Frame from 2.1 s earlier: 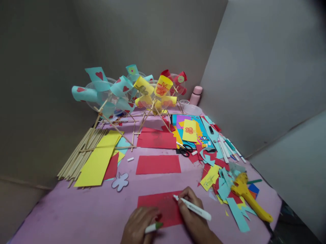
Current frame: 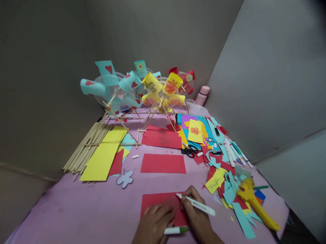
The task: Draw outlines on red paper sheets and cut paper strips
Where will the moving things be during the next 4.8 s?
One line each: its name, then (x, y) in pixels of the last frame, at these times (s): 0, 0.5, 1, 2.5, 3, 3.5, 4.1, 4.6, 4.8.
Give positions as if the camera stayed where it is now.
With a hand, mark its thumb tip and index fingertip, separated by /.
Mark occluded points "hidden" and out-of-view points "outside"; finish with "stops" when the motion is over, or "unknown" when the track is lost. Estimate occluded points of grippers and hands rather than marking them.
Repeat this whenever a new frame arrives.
white marker: (197, 205) (189, 206) (187, 206) (221, 169) (221, 145) hidden hidden hidden hidden
green-tipped marker: (176, 230) (176, 231) (176, 231) hidden hidden (167, 185) (167, 188) (206, 215) (207, 215)
right hand: (182, 198)/(184, 203) (175, 201)/(177, 206) (175, 200)/(176, 206) (216, 161)/(211, 156) (219, 142)/(219, 138) (223, 145)/(218, 141) (171, 216)/(164, 201) (200, 203)/(197, 201) (199, 206)/(199, 199)

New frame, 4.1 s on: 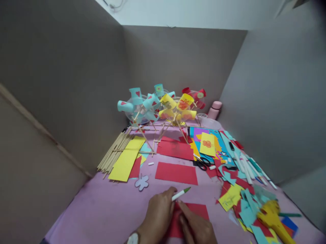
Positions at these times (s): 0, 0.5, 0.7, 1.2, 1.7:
green-tipped marker: (180, 194) (219, 227) (221, 229) (218, 227) (221, 211)
red paper sheet with drawing: (191, 216) (186, 216) (183, 215) (182, 215) (183, 206)
left hand: (172, 198)/(178, 195) (169, 209)/(168, 192) (164, 214)/(162, 192) (167, 209)/(166, 204) (164, 186)/(163, 195)
right hand: (184, 219)/(178, 202) (213, 213)/(211, 211) (213, 219)/(213, 211) (210, 220)/(211, 210) (213, 197)/(218, 200)

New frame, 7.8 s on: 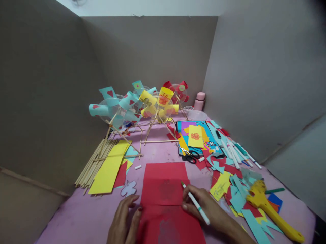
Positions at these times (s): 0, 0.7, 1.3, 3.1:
green-tipped marker: (197, 205) (209, 188) (201, 192) (203, 193)
red paper sheet with drawing: (164, 192) (159, 180) (168, 206) hidden
left hand: (135, 212)/(137, 199) (142, 178)/(146, 184) (159, 179)/(162, 170) unknown
right hand: (185, 205)/(187, 205) (198, 178)/(199, 181) (191, 182)/(192, 186) (194, 182)/(194, 184)

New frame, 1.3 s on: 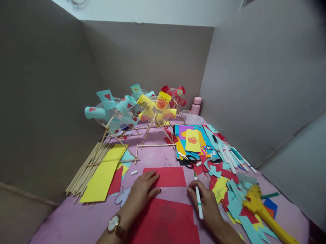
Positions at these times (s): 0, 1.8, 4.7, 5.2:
green-tipped marker: (199, 199) (204, 202) (190, 163) (180, 187)
red paper sheet with drawing: (166, 214) hidden (167, 154) (160, 154)
stack of drawn red paper sheets: (164, 234) (164, 234) (156, 169) (144, 160)
right hand: (189, 188)/(190, 193) (192, 188)/(191, 191) (179, 157)/(186, 154) (174, 176)/(178, 177)

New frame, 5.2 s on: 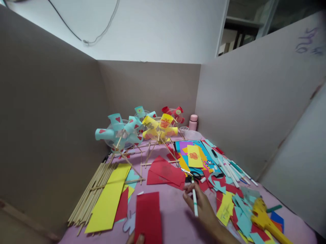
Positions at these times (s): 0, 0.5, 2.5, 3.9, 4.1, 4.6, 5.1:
green-tipped marker: (195, 199) (209, 217) (169, 191) stops
plain red paper sheets: hidden outside (156, 196) (165, 161) (164, 160) (162, 162) (166, 164)
black-handled scissors: (191, 176) (191, 176) (191, 176) (190, 176) (198, 177) (189, 168) (187, 172)
right hand: (184, 194)/(188, 194) (190, 210)/(196, 210) (184, 182)/(178, 186) (197, 180)/(190, 173) (195, 177)/(193, 170) (187, 168)/(185, 163) (179, 176)/(182, 166)

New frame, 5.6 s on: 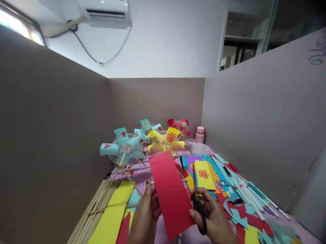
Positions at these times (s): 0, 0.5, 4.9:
plain red paper sheets: (172, 194) (167, 196) (151, 192)
left hand: (154, 182)/(165, 182) (165, 189)/(167, 187) (159, 191)/(158, 187)

